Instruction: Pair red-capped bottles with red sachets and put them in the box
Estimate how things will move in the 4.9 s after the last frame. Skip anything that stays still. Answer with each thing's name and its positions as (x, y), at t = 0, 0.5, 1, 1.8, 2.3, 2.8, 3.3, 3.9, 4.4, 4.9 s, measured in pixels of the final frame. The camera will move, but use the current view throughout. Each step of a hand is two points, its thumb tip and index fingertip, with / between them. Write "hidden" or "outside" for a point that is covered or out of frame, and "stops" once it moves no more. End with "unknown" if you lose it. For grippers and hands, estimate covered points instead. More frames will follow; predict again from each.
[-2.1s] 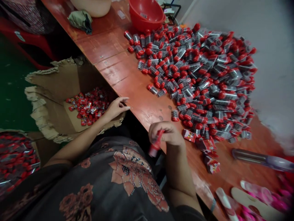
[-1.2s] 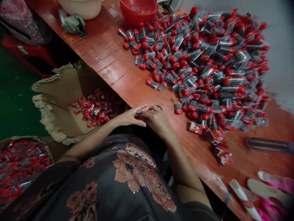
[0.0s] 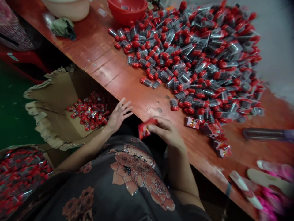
stack of red printed sachets: (146, 128) (144, 114) (151, 107) (155, 105) (148, 103) (150, 104) (152, 101) (158, 99) stops
red-capped bottle: (174, 104) (174, 104) (174, 104) (174, 104) (163, 107) (162, 109) (160, 110) (161, 109) (163, 110) (162, 112)
left hand: (123, 105)/(128, 100) (148, 122)/(151, 111) (156, 105)/(158, 102) (163, 105)/(159, 104) (152, 98)/(151, 98) (155, 99)/(155, 99) (160, 99)/(157, 98) (168, 106)/(163, 99) (168, 100)/(163, 95) (170, 100)/(163, 94)
right hand: (145, 124)/(146, 126) (148, 115)/(149, 114) (159, 109)/(159, 108) (165, 108)/(163, 103) (168, 107)/(165, 104) (165, 111)/(166, 105) (162, 112)/(162, 107) (164, 113)/(166, 105) (165, 113)/(168, 105) (165, 113)/(165, 107)

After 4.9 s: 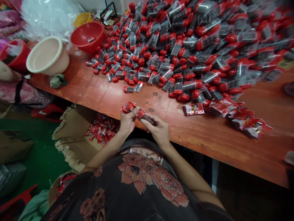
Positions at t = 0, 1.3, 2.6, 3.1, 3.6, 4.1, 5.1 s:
stack of red printed sachets: (129, 109) (138, 109) (138, 110) (136, 109) (135, 111) (133, 112) (137, 110)
red-capped bottle: (145, 117) (150, 119) (152, 120) (148, 115) (146, 114) (155, 112) (155, 112)
left hand: (139, 108)/(135, 103) (149, 117)/(145, 114) (147, 116)/(142, 115) (146, 115)/(142, 113) (144, 112)/(141, 113) (136, 109)/(137, 106) (143, 108)/(142, 107)
right hand: (143, 120)/(142, 113) (145, 123)/(149, 111) (146, 122)/(152, 110) (148, 120)/(148, 111) (147, 119)/(148, 112) (157, 113)/(161, 108) (171, 91)/(169, 90)

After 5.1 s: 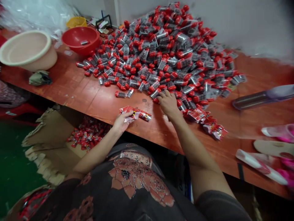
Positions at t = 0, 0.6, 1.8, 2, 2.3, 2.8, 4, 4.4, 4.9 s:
red-capped bottle: hidden hidden (144, 115) (144, 115) (143, 115) (140, 118) (142, 119) (141, 118) (141, 120)
left hand: (133, 112)/(133, 111) (130, 110)/(130, 110) (133, 110)/(131, 110) (133, 111)/(132, 111) (133, 111)/(132, 111) (134, 110)/(133, 110) (138, 114)/(129, 104) (137, 111)/(134, 106) (138, 112)/(136, 108)
right hand: (159, 99)/(157, 98) (158, 99)/(156, 97) (144, 120)/(146, 107) (141, 121)/(144, 110) (142, 121)/(144, 110) (140, 123)/(140, 112) (141, 123)/(141, 113) (140, 122)/(142, 113) (140, 123)/(140, 115)

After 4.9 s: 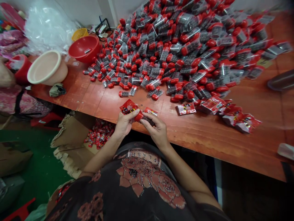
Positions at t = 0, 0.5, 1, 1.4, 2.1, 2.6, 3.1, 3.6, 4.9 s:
stack of red printed sachets: (129, 108) (128, 108) (128, 112) (129, 112) (129, 113) (130, 114) (133, 115) (129, 113) (132, 117)
left hand: (138, 110)/(136, 106) (138, 111)/(134, 109) (138, 112)/(135, 112) (141, 115)/(138, 113) (142, 121)/(136, 114) (139, 117)/(138, 114) (143, 122)/(140, 117) (138, 119)/(137, 115) (143, 122)/(139, 115)
right hand: (142, 121)/(141, 113) (143, 122)/(142, 115) (144, 123)/(143, 116) (145, 120)/(145, 114) (145, 122)/(145, 116) (148, 121)/(147, 116) (146, 123)/(148, 112) (141, 126)/(142, 112) (142, 126)/(147, 121)

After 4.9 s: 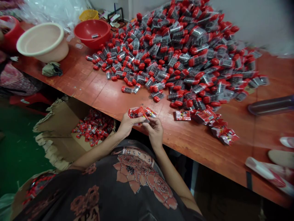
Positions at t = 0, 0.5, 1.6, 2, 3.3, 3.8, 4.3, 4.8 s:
stack of red printed sachets: (135, 113) (132, 116) (128, 107) (134, 110) (129, 107) (128, 107) (131, 109) (131, 105)
red-capped bottle: (144, 115) (160, 116) stops
red-capped bottle: (158, 97) (158, 97) (157, 99) (151, 106) (152, 101) (146, 113) stops
left hand: (146, 119)/(142, 112) (138, 115)/(138, 109) (134, 104)/(134, 103) (137, 108)/(138, 106) (133, 107)/(133, 106) (135, 105)/(133, 105) (138, 106)/(137, 106) (140, 105)/(137, 106)
right hand: (143, 123)/(148, 120) (161, 119)/(165, 116) (158, 99)/(156, 97) (153, 101)/(151, 98) (153, 103)/(151, 100) (144, 116)/(145, 110) (145, 117)/(147, 109) (144, 117)/(144, 110)

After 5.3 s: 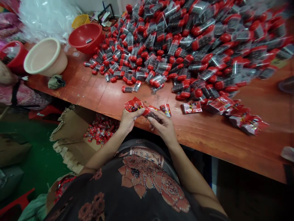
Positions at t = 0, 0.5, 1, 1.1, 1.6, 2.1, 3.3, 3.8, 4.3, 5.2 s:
stack of red printed sachets: (133, 106) (136, 106) (137, 109) (138, 109) (138, 109) (137, 107) (139, 114) (137, 113) (132, 108) (128, 107)
red-capped bottle: (149, 114) (149, 115) (151, 114) (151, 114) (148, 116) (146, 116) (148, 114) (161, 109) hidden hidden
left hand: (145, 109)/(141, 107) (148, 113)/(145, 110) (148, 114)/(144, 111) (147, 113)/(144, 111) (148, 113)/(143, 112) (149, 113)/(144, 112) (148, 116)/(145, 113) (143, 114)/(141, 112) (138, 106)/(136, 104) (134, 101)/(131, 102)
right hand: (149, 119)/(148, 109) (150, 118)/(151, 108) (150, 118)/(152, 111) (150, 118)/(153, 111) (148, 121)/(150, 108) (149, 121)/(149, 113) (151, 119)/(150, 112) (161, 113)/(164, 106) (149, 99)/(143, 95) (144, 112)/(143, 105)

